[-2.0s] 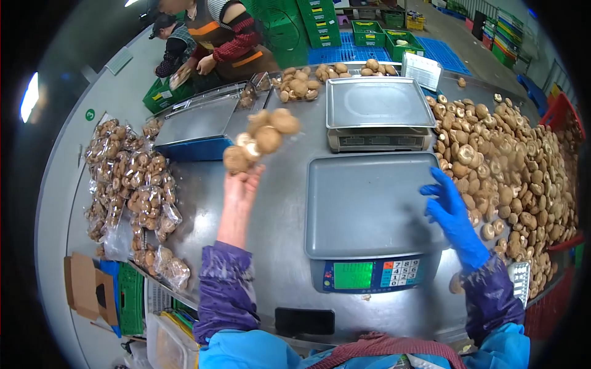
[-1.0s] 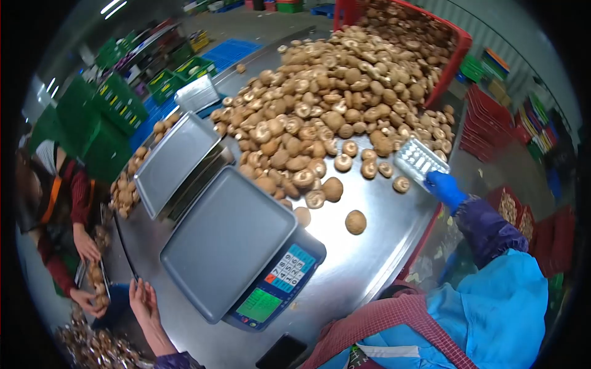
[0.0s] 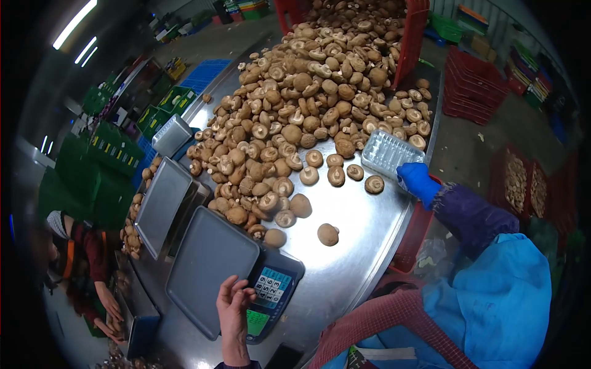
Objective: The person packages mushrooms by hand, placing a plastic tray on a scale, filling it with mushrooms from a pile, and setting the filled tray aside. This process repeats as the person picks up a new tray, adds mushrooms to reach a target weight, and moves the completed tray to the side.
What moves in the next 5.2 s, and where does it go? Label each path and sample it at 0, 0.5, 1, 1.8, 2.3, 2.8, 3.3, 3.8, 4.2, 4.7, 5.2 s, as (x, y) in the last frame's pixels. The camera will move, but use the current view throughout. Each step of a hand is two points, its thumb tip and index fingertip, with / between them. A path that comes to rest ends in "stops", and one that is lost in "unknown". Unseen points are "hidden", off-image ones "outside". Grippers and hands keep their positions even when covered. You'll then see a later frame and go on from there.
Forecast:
clear plastic mushroom tray: hidden (391, 156) (356, 233) (274, 202) (289, 214) (320, 234) (245, 264) (212, 271) (206, 274) (212, 271) (163, 306)
right hand: (402, 178)/(402, 176) (400, 180)/(401, 178) (379, 223)/(378, 222) (211, 169)/(206, 159) (267, 197)/(256, 187) (312, 165)/(308, 155) (243, 236)/(236, 219) (210, 250)/(209, 234) (214, 220)/(215, 218) (215, 247)/(218, 234) (197, 198)/(200, 196)

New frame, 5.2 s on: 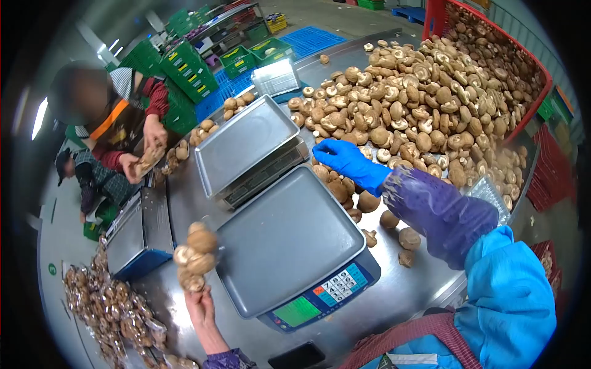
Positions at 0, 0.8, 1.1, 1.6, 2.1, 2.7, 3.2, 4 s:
clear plastic mushroom tray: (197, 256) (202, 285) stops
clear plastic mushroom tray: hidden hidden hidden hidden hidden (492, 204) (492, 204) (442, 223)
left hand: (202, 291)/(188, 274) (209, 308)/(204, 303) (210, 323)/(205, 320) (204, 321)/(191, 313) (329, 310)/(320, 296) (393, 297)/(390, 284) (389, 306)/(387, 294) (434, 239)/(430, 233)
right hand: (316, 156)/(314, 155) (340, 188)/(344, 181) (401, 187)/(402, 177) (355, 239)/(343, 225) (432, 192)/(426, 174) (490, 229)/(491, 230) (494, 224)/(495, 220) (474, 235)/(472, 232)

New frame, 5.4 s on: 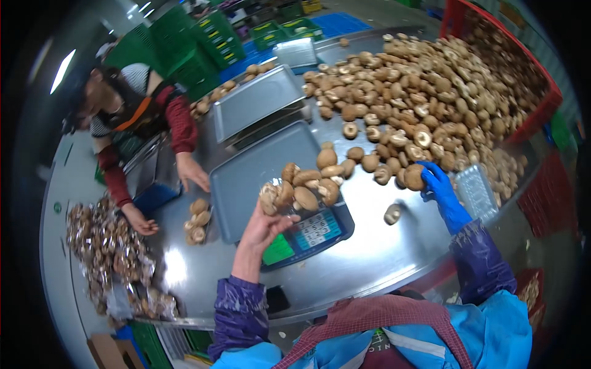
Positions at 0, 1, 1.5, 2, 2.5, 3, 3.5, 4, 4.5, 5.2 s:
clear plastic mushroom tray: (300, 189) (261, 191) (258, 189) (244, 182) (151, 181) (146, 178) (143, 179) (144, 171) (153, 163) (153, 163)
clear plastic mushroom tray: hidden hidden hidden hidden hidden hidden hidden hidden (477, 192) (427, 222)
round brown mushroom: (416, 177) (272, 163) (273, 167) (259, 159) hidden hidden hidden hidden hidden hidden
left hand: (283, 219)/(276, 189) (215, 225)/(211, 213) (243, 216)/(240, 203) (231, 211)/(227, 192) (160, 205)/(151, 198) (154, 196)/(155, 195) (150, 196)/(151, 193) (152, 190)/(154, 187) (167, 179)/(171, 177) (345, 257)/(348, 249)
right hand: (423, 171)/(418, 165) (371, 167)/(369, 160) (278, 174)/(277, 155) (276, 147)/(274, 144) (340, 125)/(335, 127) (475, 196)/(479, 185) (484, 204)/(486, 208) (487, 208)/(487, 213) (472, 215)/(472, 215) (441, 234)/(441, 230)

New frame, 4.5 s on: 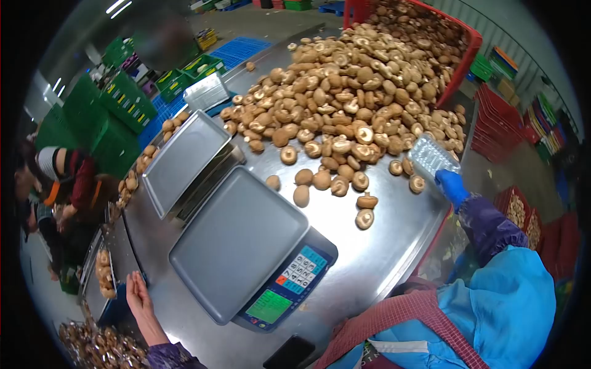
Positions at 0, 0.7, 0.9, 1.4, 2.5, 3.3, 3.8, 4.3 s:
clear plastic mushroom tray: (432, 159) (405, 212) (380, 247) (358, 171) (369, 193) (310, 229) (228, 258) (230, 260)
large brown mushroom: hidden hidden hidden hidden (393, 146) (324, 176) (348, 193) (369, 214)
left hand: (128, 278)/(130, 274) (348, 285)/(344, 274) (364, 268)/(359, 261) (355, 180)/(348, 181) (365, 219)/(356, 206) (306, 271)/(294, 248) (217, 305)/(200, 286) (200, 310)/(188, 297)
right hand: (437, 181)/(438, 182) (425, 217)/(423, 213) (399, 256)/(396, 253) (385, 172)/(382, 171) (388, 134)/(384, 135) (330, 184)/(316, 165) (350, 191)/(346, 184) (336, 186)/(331, 178)

